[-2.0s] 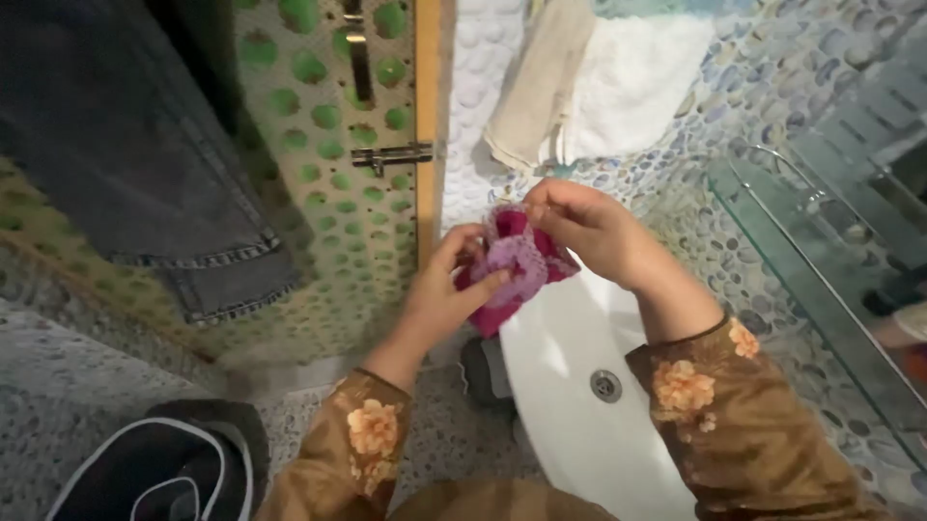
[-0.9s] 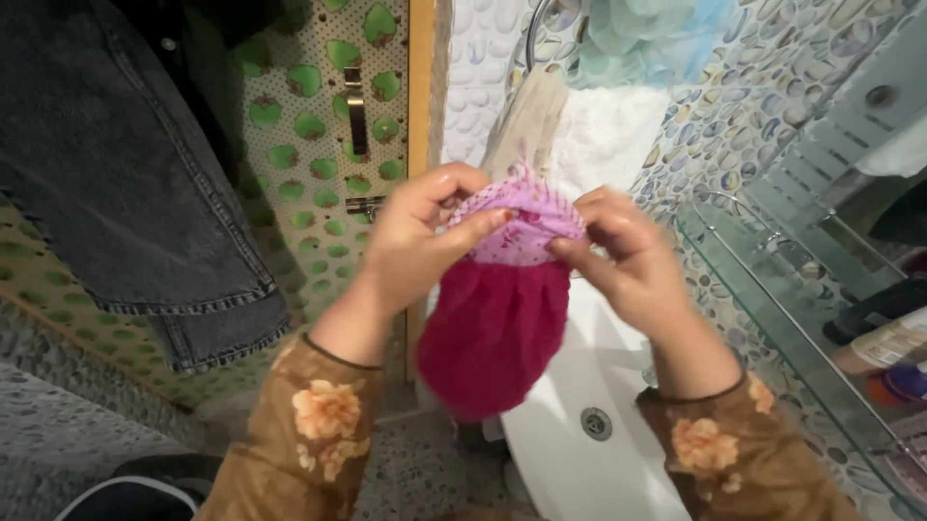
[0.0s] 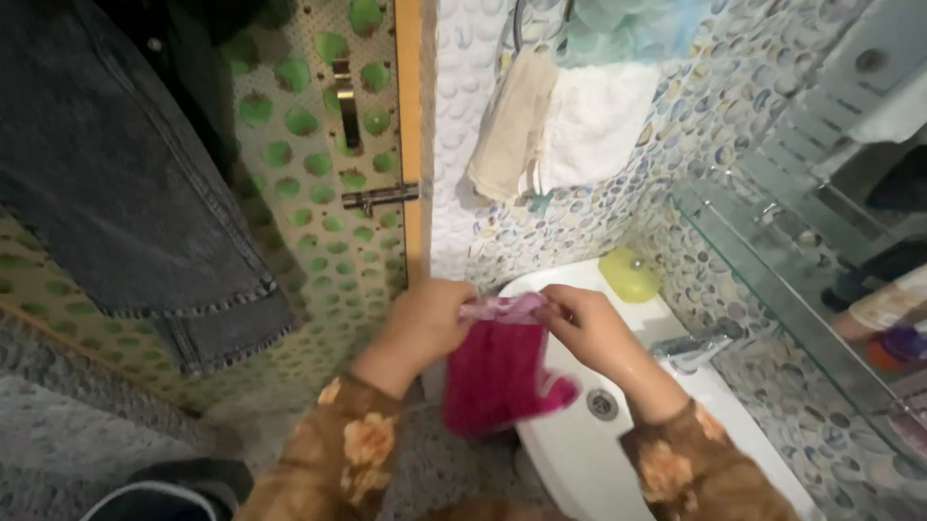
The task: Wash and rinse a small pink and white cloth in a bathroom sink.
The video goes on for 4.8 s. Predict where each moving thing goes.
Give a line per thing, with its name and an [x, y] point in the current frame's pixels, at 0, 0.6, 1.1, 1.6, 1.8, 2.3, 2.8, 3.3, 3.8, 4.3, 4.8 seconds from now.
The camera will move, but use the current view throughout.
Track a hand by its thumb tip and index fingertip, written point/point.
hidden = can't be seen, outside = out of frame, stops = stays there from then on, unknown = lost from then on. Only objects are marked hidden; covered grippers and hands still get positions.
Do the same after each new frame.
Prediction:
magenta hand towel with lilac top: [497, 362] [500, 342] [540, 338] [589, 277] [565, 303] [455, 344] [482, 378] [485, 380] [529, 321] [522, 252] [492, 190]
left hand: [476, 315]/[474, 306] [549, 283]/[544, 255] [565, 306]/[560, 265] [568, 285]/[560, 227] [512, 270]/[518, 246] [401, 344]/[394, 327] [449, 325]/[443, 290] [473, 278]/[479, 291] [534, 226]/[529, 212] [512, 88]/[517, 84] [516, 4]/[526, 11]
right hand: [550, 315]/[552, 313] [541, 311]/[545, 290] [565, 321]/[559, 283] [603, 252]/[605, 180] [627, 254]/[610, 199] [503, 307]/[484, 288] [507, 294]/[474, 289] [534, 298]/[515, 275] [546, 221]/[534, 215] [586, 93]/[568, 86] [542, 18]/[547, 6]

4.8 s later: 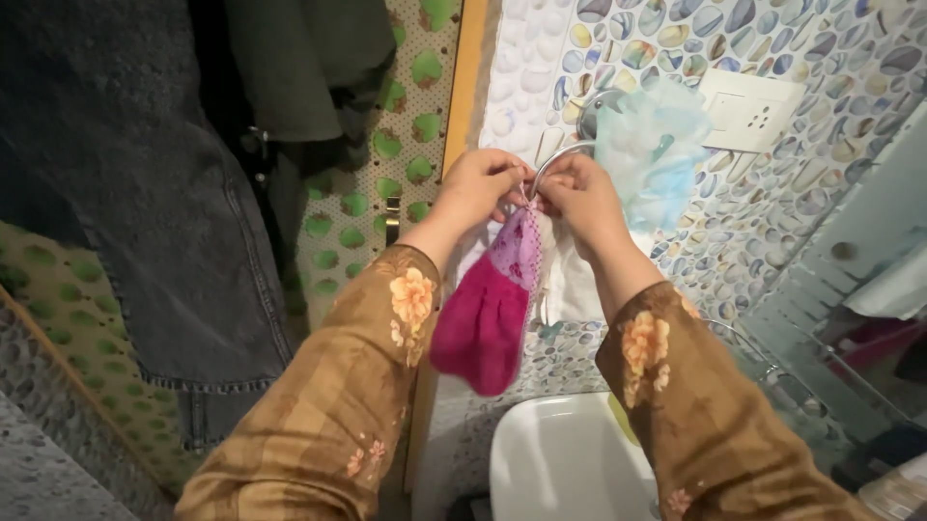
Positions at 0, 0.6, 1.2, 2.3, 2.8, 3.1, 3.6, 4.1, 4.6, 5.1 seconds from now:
magenta hand towel with lilac top: [490, 307] [499, 331] [491, 321] [493, 319] [494, 307] [496, 315] [500, 324] [499, 322] [503, 323] [509, 324]
left hand: [522, 172]/[530, 177] [514, 177]/[526, 177] [511, 178]/[518, 182] [505, 198]/[509, 198] [505, 192]/[506, 193] [512, 188]/[507, 191] [517, 204]/[513, 201] [512, 203]/[521, 200] [520, 198]/[526, 205] [519, 194]/[518, 198]
right hand: [543, 182]/[547, 174] [537, 171]/[537, 177] [515, 192]/[530, 183] [507, 178]/[503, 171] [497, 174]/[497, 165] [513, 169]/[511, 162] [524, 179]/[514, 169] [540, 158]/[539, 151] [534, 205]/[528, 193] [533, 202]/[530, 185]

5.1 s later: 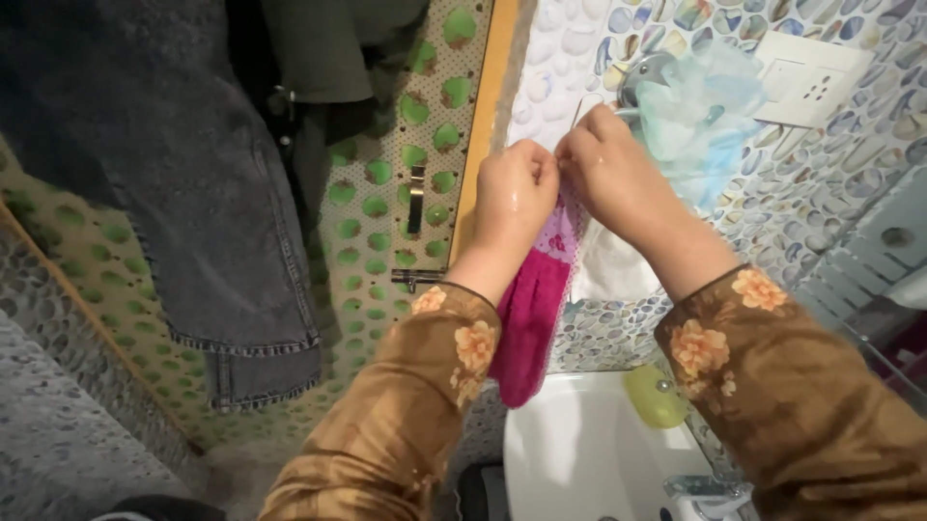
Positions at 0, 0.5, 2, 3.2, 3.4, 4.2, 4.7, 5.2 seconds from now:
left hand: [550, 159]/[548, 163] [548, 166]/[553, 172] [545, 177]/[554, 180] [545, 168]/[545, 163] [545, 165]/[542, 162] [538, 166]/[536, 157] [538, 175]/[543, 173] [545, 179]/[549, 169]
right hand: [566, 168]/[564, 149] [577, 175]/[578, 158] [598, 157]/[602, 157] [553, 151]/[551, 149] [552, 153]/[555, 148] [559, 158]/[563, 151] [548, 150]/[550, 134] [558, 173]/[564, 167]

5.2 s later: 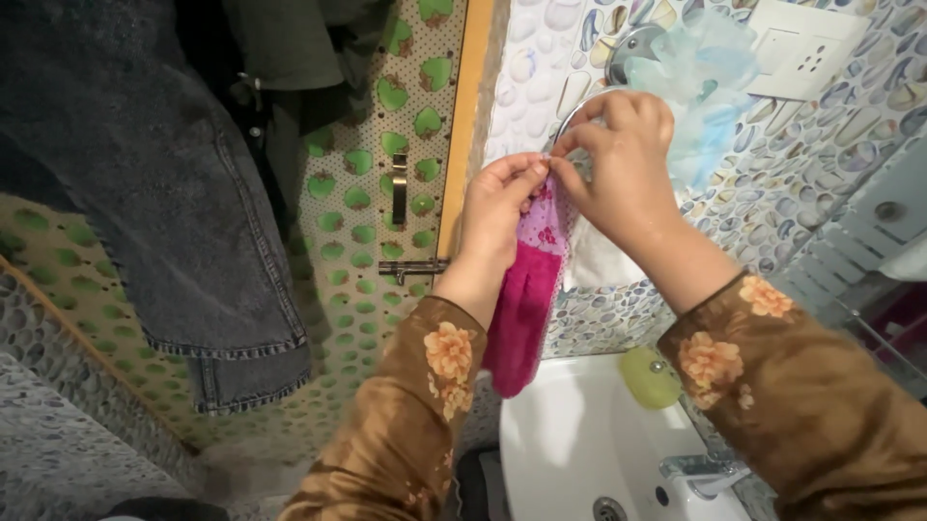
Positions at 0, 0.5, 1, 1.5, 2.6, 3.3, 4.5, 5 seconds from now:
magenta hand towel with lilac top: [527, 289] [526, 293] [525, 289] [526, 294] [549, 277] stops
white washcloth: [601, 258] [601, 258] [601, 258] [601, 258] [652, 281] [671, 306] [710, 492] [611, 458]
left hand: [541, 169]/[545, 158] [543, 171]/[546, 160] [544, 170]/[549, 161] [538, 189]/[541, 183] [677, 234]/[697, 187] [710, 247]/[706, 172] [637, 394]/[663, 372] [597, 436]/[599, 449]
right hand: [556, 164]/[562, 157] [558, 160]/[566, 153] [563, 153]/[575, 146] [587, 143]/[595, 135] [655, 256]/[660, 241] [683, 346]/[673, 327] [749, 481]/[706, 458] [667, 508]/[662, 494]

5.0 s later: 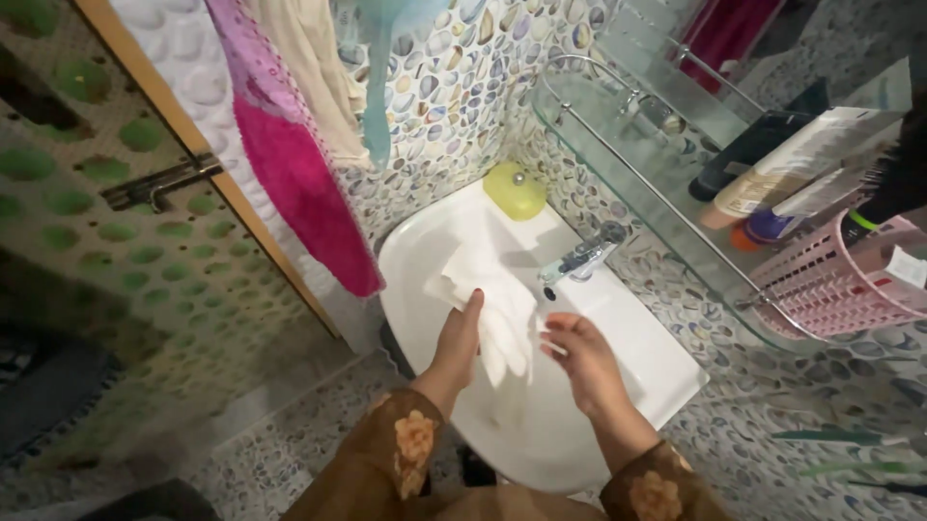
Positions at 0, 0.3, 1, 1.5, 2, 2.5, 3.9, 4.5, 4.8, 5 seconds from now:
white washcloth: [495, 311] [521, 320] [528, 313] [507, 320] [499, 295] hidden [500, 311] [521, 315] [513, 319] [514, 305]
chrome faucet lever: [587, 252] [582, 248] [568, 246] stops
left hand: [480, 295]/[490, 303] [499, 286]/[508, 298] [527, 283]/[524, 276] [503, 314]/[508, 301] [501, 294]/[481, 292] [497, 286]/[496, 299] [464, 286]/[463, 282] [514, 292]/[519, 280] [513, 284]/[503, 286] [483, 310]/[474, 290]
right hand: [557, 332]/[552, 320] [590, 251]/[571, 259] [598, 244]/[581, 252] [521, 286]/[511, 274] [501, 282]/[510, 261] [504, 279]/[507, 281] [536, 288]/[530, 270] [530, 294]/[530, 269] [519, 295]/[518, 283] [532, 281]/[521, 274]

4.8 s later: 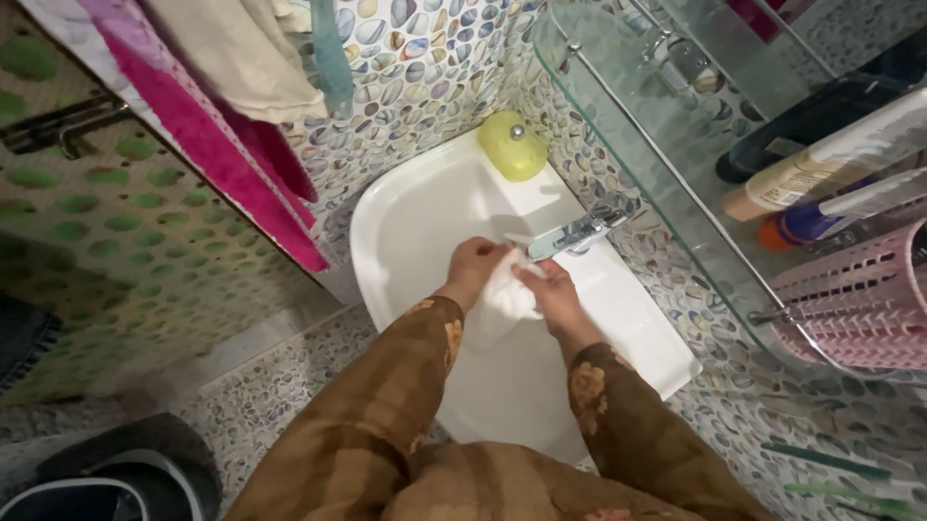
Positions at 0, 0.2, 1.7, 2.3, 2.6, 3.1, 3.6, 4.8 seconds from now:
white washcloth: [507, 292] [510, 278] [523, 280] [500, 275] [509, 273] [524, 286] [508, 289] [512, 278]
left hand: [512, 256]/[501, 255] [476, 279]/[468, 256] [513, 248]/[504, 254] [479, 239]/[491, 250] [484, 243]/[503, 244] [473, 248]/[474, 244] [496, 284]/[496, 267] [496, 233]/[510, 242]
right hand: [515, 272]/[517, 256] [533, 257]/[522, 246] [540, 261]/[524, 256] [517, 277]/[515, 255] [528, 294]/[527, 285] [589, 281]/[591, 279] [534, 257]/[522, 258] [529, 265]/[524, 251]

